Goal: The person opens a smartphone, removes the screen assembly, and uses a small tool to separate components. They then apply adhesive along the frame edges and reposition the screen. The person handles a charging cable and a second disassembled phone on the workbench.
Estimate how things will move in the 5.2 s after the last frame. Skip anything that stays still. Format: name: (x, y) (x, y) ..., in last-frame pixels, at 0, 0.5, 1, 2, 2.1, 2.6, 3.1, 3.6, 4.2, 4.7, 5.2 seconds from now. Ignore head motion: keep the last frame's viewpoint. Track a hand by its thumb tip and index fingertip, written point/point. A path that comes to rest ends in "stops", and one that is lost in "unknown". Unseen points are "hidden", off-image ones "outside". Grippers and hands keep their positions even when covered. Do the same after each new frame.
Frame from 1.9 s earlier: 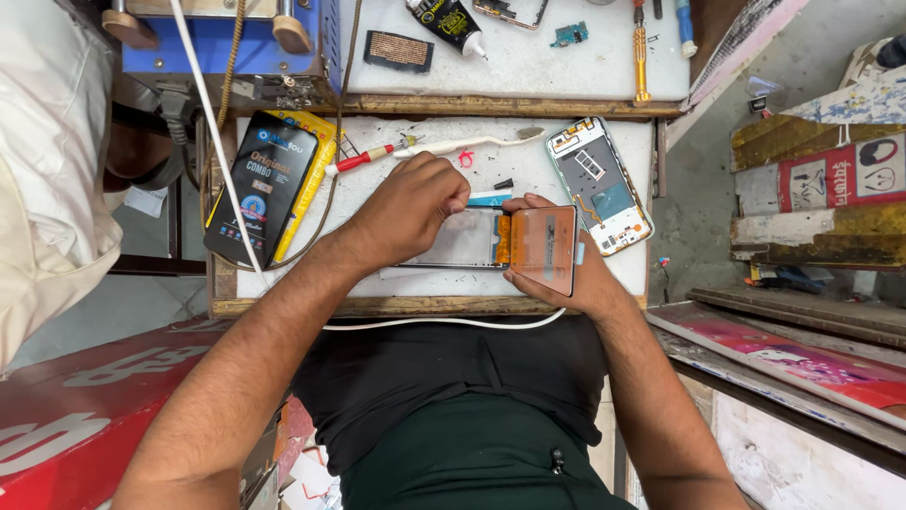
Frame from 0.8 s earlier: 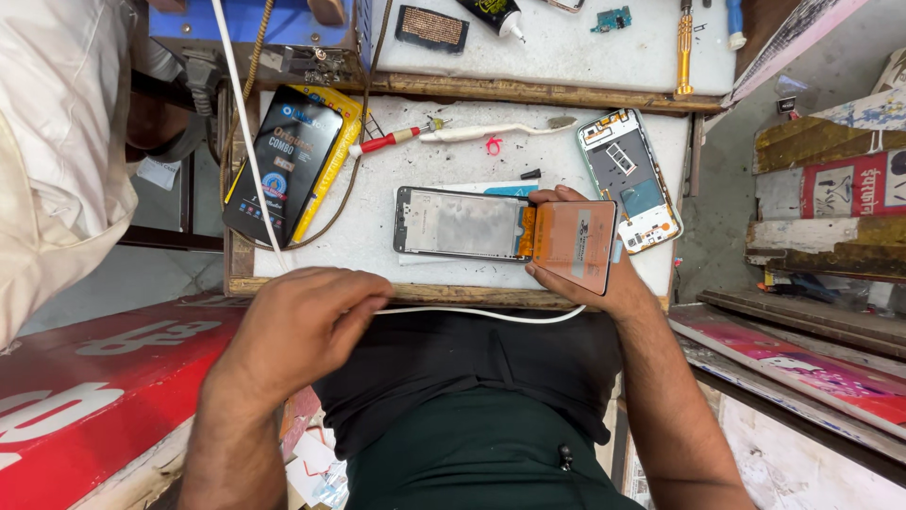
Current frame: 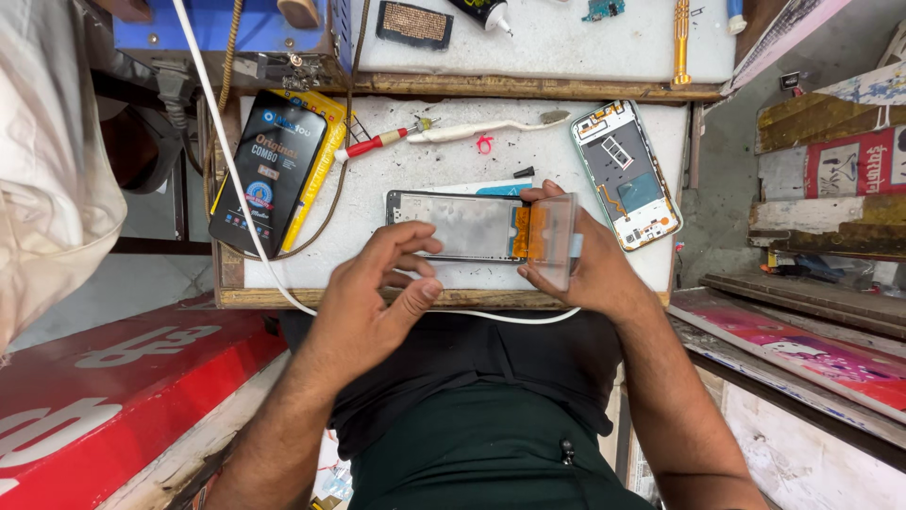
phone screen with orange back: (558, 242) (446, 229) (445, 231) (459, 233) (458, 233) (458, 233) (456, 234) (459, 236) (466, 261) (460, 298) (465, 320)
black smartphone body: (456, 227) (451, 231) (445, 233) (459, 233) (458, 233) (458, 233) (456, 234) (459, 236) (467, 252) (460, 307) (465, 324)
left hand: (437, 282)/(425, 228) (402, 247)/(380, 196) (406, 257)/(381, 204) (414, 282)/(404, 198) (413, 279)/(410, 191) (415, 278)/(424, 195) (411, 277)/(407, 194) (405, 248)/(384, 208) (408, 263)/(392, 238) (396, 296)/(373, 268) (377, 321)/(352, 253)
right hand: (524, 272)/(539, 191) (479, 276)/(448, 192) (454, 267)/(419, 192) unknown

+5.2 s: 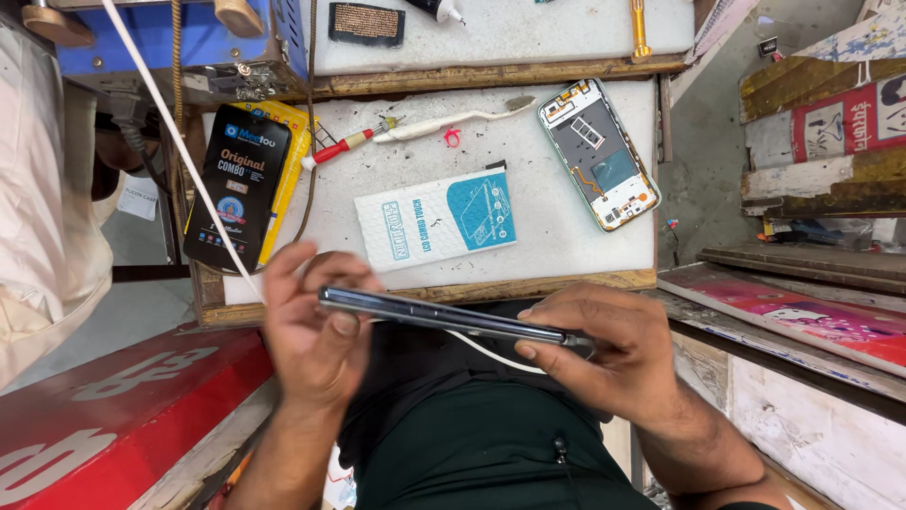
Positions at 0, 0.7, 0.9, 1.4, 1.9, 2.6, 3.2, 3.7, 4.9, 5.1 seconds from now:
phone screen with orange back: (444, 312) (422, 330) (426, 325) (436, 280) (465, 245) (443, 238) (447, 251) (457, 267) (453, 216) (455, 231)
black smartphone body: (444, 316) (422, 344) (426, 335) (436, 278) (465, 245) (443, 238) (447, 251) (457, 267) (453, 216) (455, 231)
left hand: (353, 321)/(323, 255) (419, 346)/(411, 313) (418, 340)/(414, 310) (437, 317)/(426, 279) (467, 305)/(450, 250) (429, 254)/(425, 223) (411, 256)/(433, 233) (420, 267)/(444, 245) (449, 250)/(436, 208) (425, 248)/(430, 215)
right hand: (529, 350)/(529, 321) (517, 375)/(521, 339) (517, 372)/(521, 336) (531, 304)/(525, 278) (540, 262)/(512, 242) (526, 260)/(518, 212) (526, 302)/(520, 246) (514, 321)/(510, 295) (518, 293)/(543, 244) (513, 307)/(553, 272)

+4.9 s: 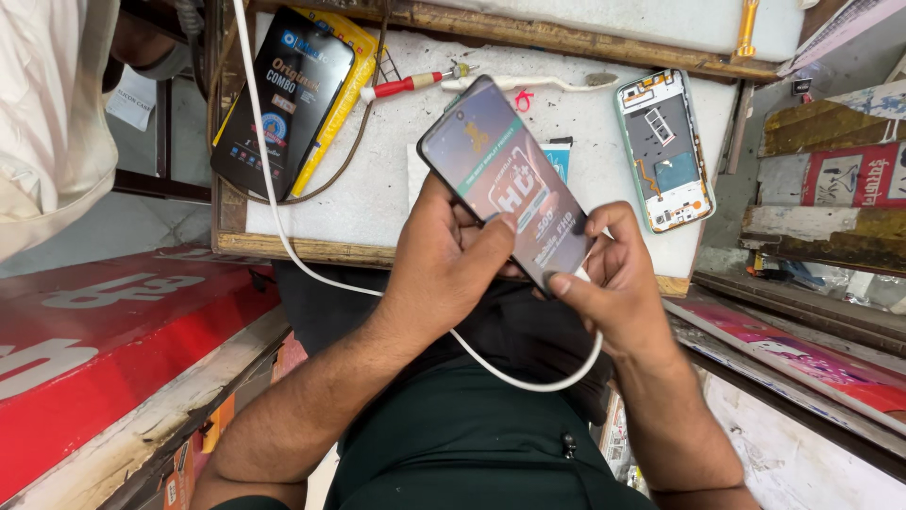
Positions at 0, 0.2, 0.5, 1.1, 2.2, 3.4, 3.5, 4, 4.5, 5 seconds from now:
phone screen with orange back: (510, 186) (507, 201) (500, 265) (512, 283) (544, 274) (540, 276) (534, 265) (459, 208) (467, 247) (474, 208)
black smartphone body: (510, 186) (507, 201) (504, 260) (516, 276) (545, 269) (540, 276) (534, 265) (459, 208) (471, 237) (474, 208)
left hand: (505, 219)/(495, 173) (481, 213)/(487, 179) (464, 260)/(478, 238) (493, 292)/(492, 274) (546, 320)/(527, 270) (535, 275)/(516, 257) (525, 271)/(507, 245) (398, 199)/(416, 165) (393, 227)/(414, 188) (418, 211)/(417, 180)
right hand: (558, 278)/(592, 233) (542, 291)/(595, 263) (542, 319)/(570, 255) (550, 307)/(551, 267) (607, 245)/(572, 229) (586, 213)/(556, 207) (577, 212)/(555, 194) (535, 277)/(527, 244) (538, 296)/(539, 260) (561, 220)/(542, 214)

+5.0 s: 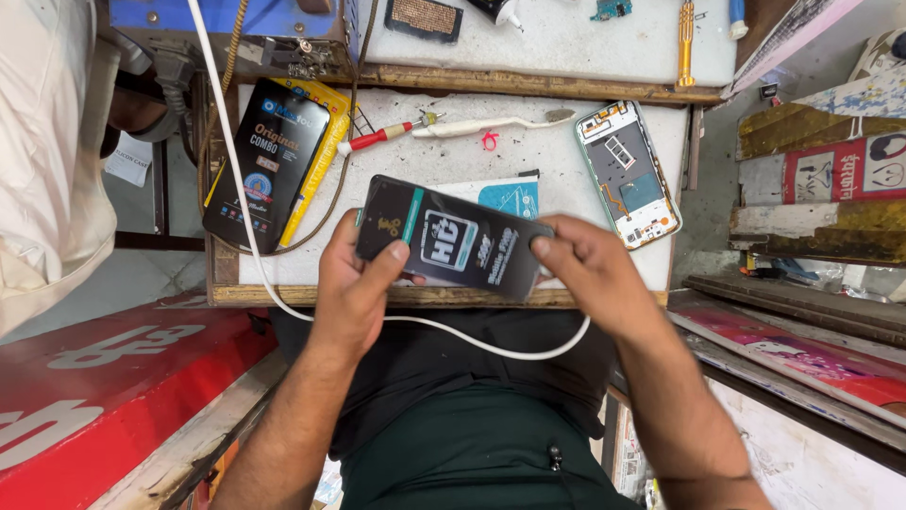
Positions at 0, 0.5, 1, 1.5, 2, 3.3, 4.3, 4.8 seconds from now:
phone screen with orange back: (453, 239) (456, 218) (457, 217) (458, 217) (457, 218) (584, 226) stops
black smartphone body: (453, 239) (458, 220) stops
left hand: (399, 247)/(396, 219) (419, 237)/(378, 239) (406, 250)/(375, 204) (402, 263)/(416, 191) (407, 262)/(427, 179) (400, 257)/(375, 182) (395, 235)/(387, 200) (449, 257)/(447, 228)
right hand: (536, 244)/(519, 239) (516, 223)/(525, 171) (506, 263)/(497, 188) (507, 264)/(502, 189) (503, 263)/(494, 187) (544, 267)/(593, 167) (549, 264)/(604, 164) (545, 265)/(591, 171)

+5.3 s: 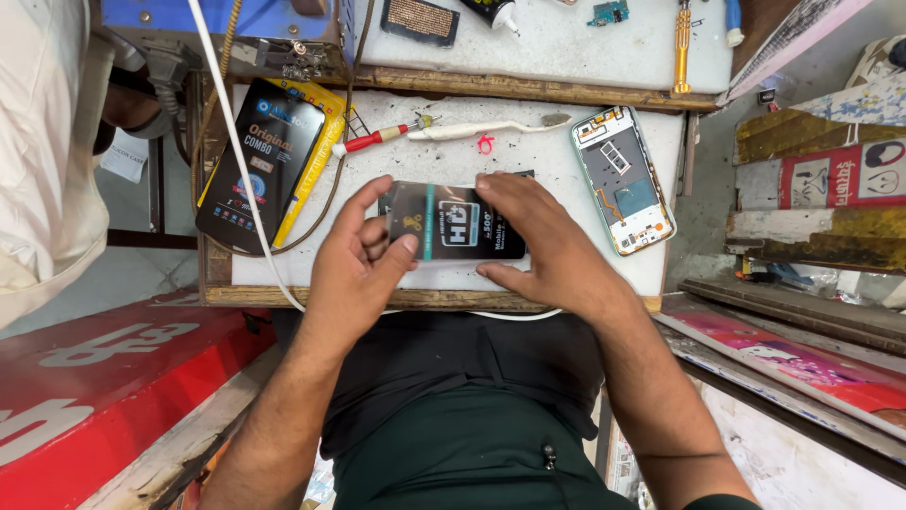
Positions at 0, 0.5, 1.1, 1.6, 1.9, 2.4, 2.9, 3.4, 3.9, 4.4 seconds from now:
phone screen with orange back: (456, 222) (450, 225) (450, 223) (451, 222) (475, 223) (489, 225) (454, 228) (456, 224) (452, 235) (451, 236)
white and blue LCD pouch: (484, 189) (484, 189) (484, 189) (484, 189) (484, 189) (484, 189) (484, 189) (491, 191) (553, 159) (576, 213)
left hand: (414, 243)/(392, 182) (392, 239)/(373, 185) (396, 240)/(373, 189) (391, 236)/(369, 187) (420, 255)/(399, 196) (422, 253)/(423, 177) (428, 277)/(444, 205) (438, 270)/(477, 203) (435, 279)/(471, 212) (417, 278)/(449, 205)
right hand: (489, 271)/(489, 186) (546, 253)/(541, 215) (506, 264)/(498, 199) (497, 272)/(492, 195) (492, 275)/(490, 187) (500, 274)/(512, 178) (544, 194)/(536, 171) (531, 196)/(534, 180) (637, 181)/(642, 172) (610, 284)/(619, 284)

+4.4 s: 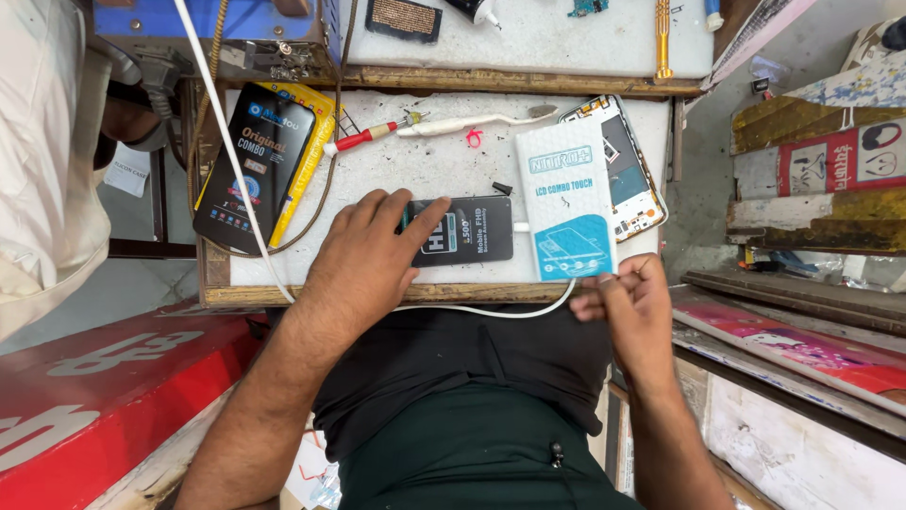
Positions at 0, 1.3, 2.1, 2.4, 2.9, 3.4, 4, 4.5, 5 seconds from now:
phone screen with orange back: (444, 231) (443, 230) (444, 231) (504, 223) (582, 228) (597, 220) (598, 212) (587, 213) (574, 218)
black smartphone body: (444, 231) (443, 230) (445, 233) (442, 234) (425, 229) (427, 232) (427, 229) (427, 230) (439, 230)
white and blue LCD pouch: (566, 203) (550, 228) (563, 178) (563, 178) (563, 178) (563, 178) (605, 174) stops
small black cap: (501, 187) (482, 164) (489, 144) stops
left hand: (413, 275)/(441, 200) (401, 262)/(434, 198) (412, 275)/(437, 178) (429, 258)/(390, 153) (541, 275)/(566, 180) (541, 262)/(575, 183) (536, 253)/(594, 181) (545, 248)/(596, 183) (354, 228)/(334, 187)
right hand: (606, 273)/(615, 273) (502, 167)/(505, 161) (460, 271)/(441, 184) (501, 276)/(520, 162) (565, 275)/(632, 162) (592, 272)/(618, 247) (626, 256)/(639, 226) (628, 264)/(657, 225) (637, 246)/(641, 242)

